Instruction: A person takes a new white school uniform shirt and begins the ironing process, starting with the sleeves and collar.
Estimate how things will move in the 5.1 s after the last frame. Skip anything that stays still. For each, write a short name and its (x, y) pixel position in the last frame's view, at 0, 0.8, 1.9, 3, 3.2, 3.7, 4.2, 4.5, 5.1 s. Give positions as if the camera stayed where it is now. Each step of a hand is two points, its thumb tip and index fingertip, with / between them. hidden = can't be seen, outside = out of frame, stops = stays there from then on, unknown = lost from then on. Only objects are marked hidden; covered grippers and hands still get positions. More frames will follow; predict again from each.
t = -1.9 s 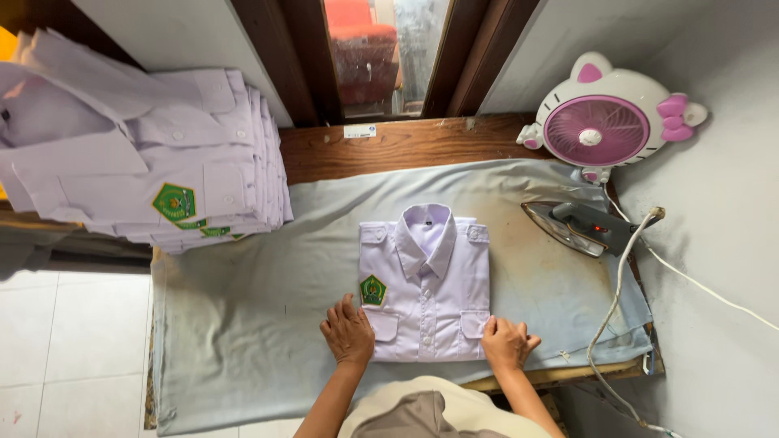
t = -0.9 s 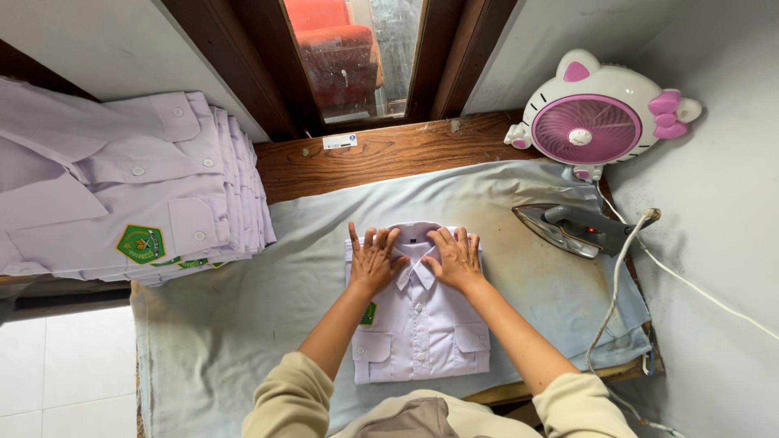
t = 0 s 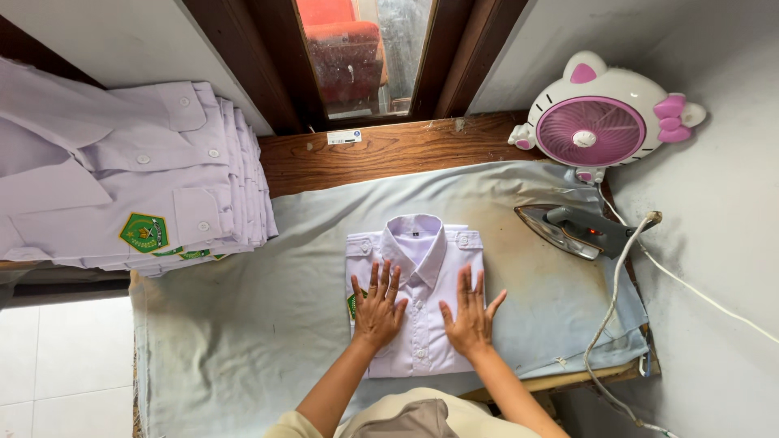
grey electric iron: (575, 231) (575, 231) (556, 246) (385, 313) (389, 325) (463, 330) (458, 330) (484, 340) (496, 298)
left hand: (408, 302)/(399, 270) (358, 347)/(358, 355) (379, 373)/(379, 374) (375, 374)/(378, 379) (375, 374)/(377, 380) (397, 364)/(375, 333) (405, 358)/(389, 328) (405, 359)/(389, 329) (408, 357)/(394, 325)
right hand: (441, 306)/(461, 274) (467, 292)/(479, 302) (545, 231)/(575, 234) (371, 300)/(392, 295) (376, 312)/(393, 304) (457, 311)/(480, 315) (450, 311)/(473, 312) (476, 318)/(498, 320) (490, 278)/(514, 283)

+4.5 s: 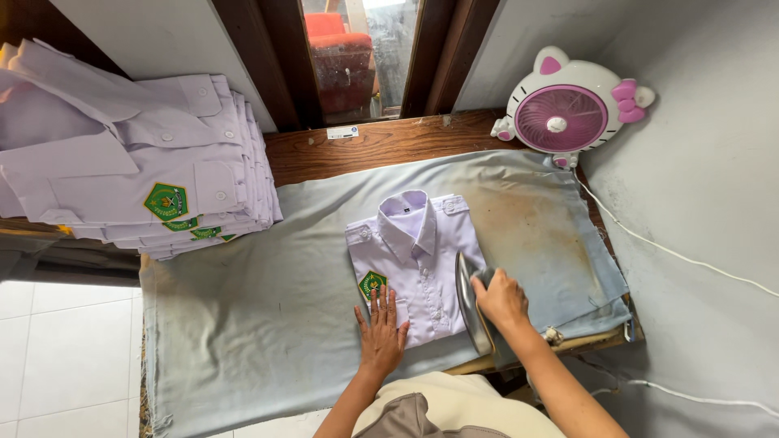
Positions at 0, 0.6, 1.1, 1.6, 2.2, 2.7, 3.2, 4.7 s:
folded white uniform shirt with green badge: (416, 273) (417, 268) (418, 278) (426, 280) (424, 276) (423, 276) (428, 274) (110, 138)
grey electric iron: (482, 304) (490, 272) (483, 298) (558, 269) stops
left hand: (409, 330)/(394, 299) (412, 328)/(398, 295) (362, 280)/(349, 269) (359, 241)/(353, 245) (356, 243)/(354, 245) (354, 243)/(351, 243) (383, 245)/(373, 242) (54, 208)/(40, 218)
right hand: (473, 287)/(493, 290) (484, 255)/(507, 259) (480, 284)/(501, 286) (500, 230)/(518, 224) (462, 212)/(461, 212) (460, 212)/(465, 214) (455, 223)/(456, 233) (191, 134)/(205, 111)

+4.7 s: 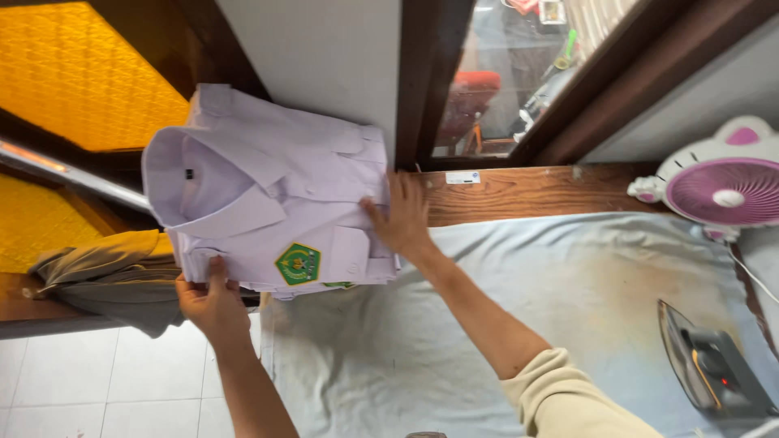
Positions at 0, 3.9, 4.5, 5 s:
left hand: (216, 265)/(201, 273) outside outside unknown
right hand: (359, 205)/(371, 179) outside outside outside

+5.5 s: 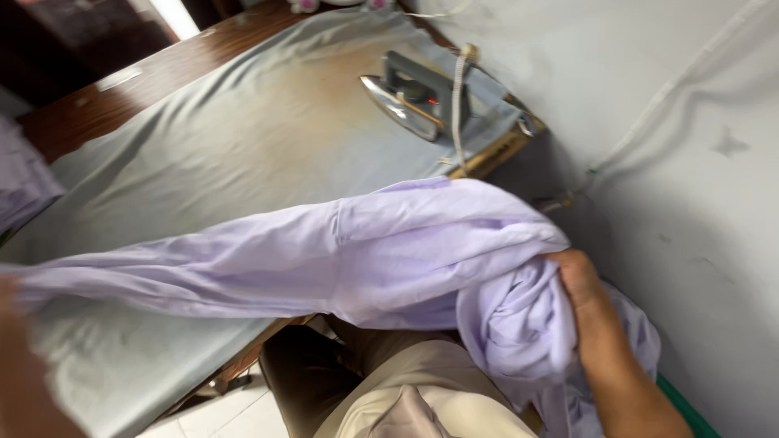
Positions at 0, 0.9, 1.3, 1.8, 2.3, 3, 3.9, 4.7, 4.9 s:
wrinkled white long-sleeved shirt: (420, 255) (181, 332) (172, 334) (171, 340) (135, 358) (148, 334) (121, 357) (116, 346) (120, 345)
left hand: (9, 278)/(12, 261) outside outside (126, 281)/(111, 272) (50, 317)/(35, 325) (57, 317)/(45, 325) (249, 289)/(242, 270) (295, 296)/(291, 290) (310, 303)/(306, 305)
right hand: (536, 261)/(523, 256) (192, 204)/(179, 166) (326, 270)/(336, 265) (300, 245)/(301, 230) (356, 358)/(348, 353) (385, 197)/(390, 176) (448, 313)/(438, 308) (384, 253)/(383, 259) (366, 262)/(367, 257)

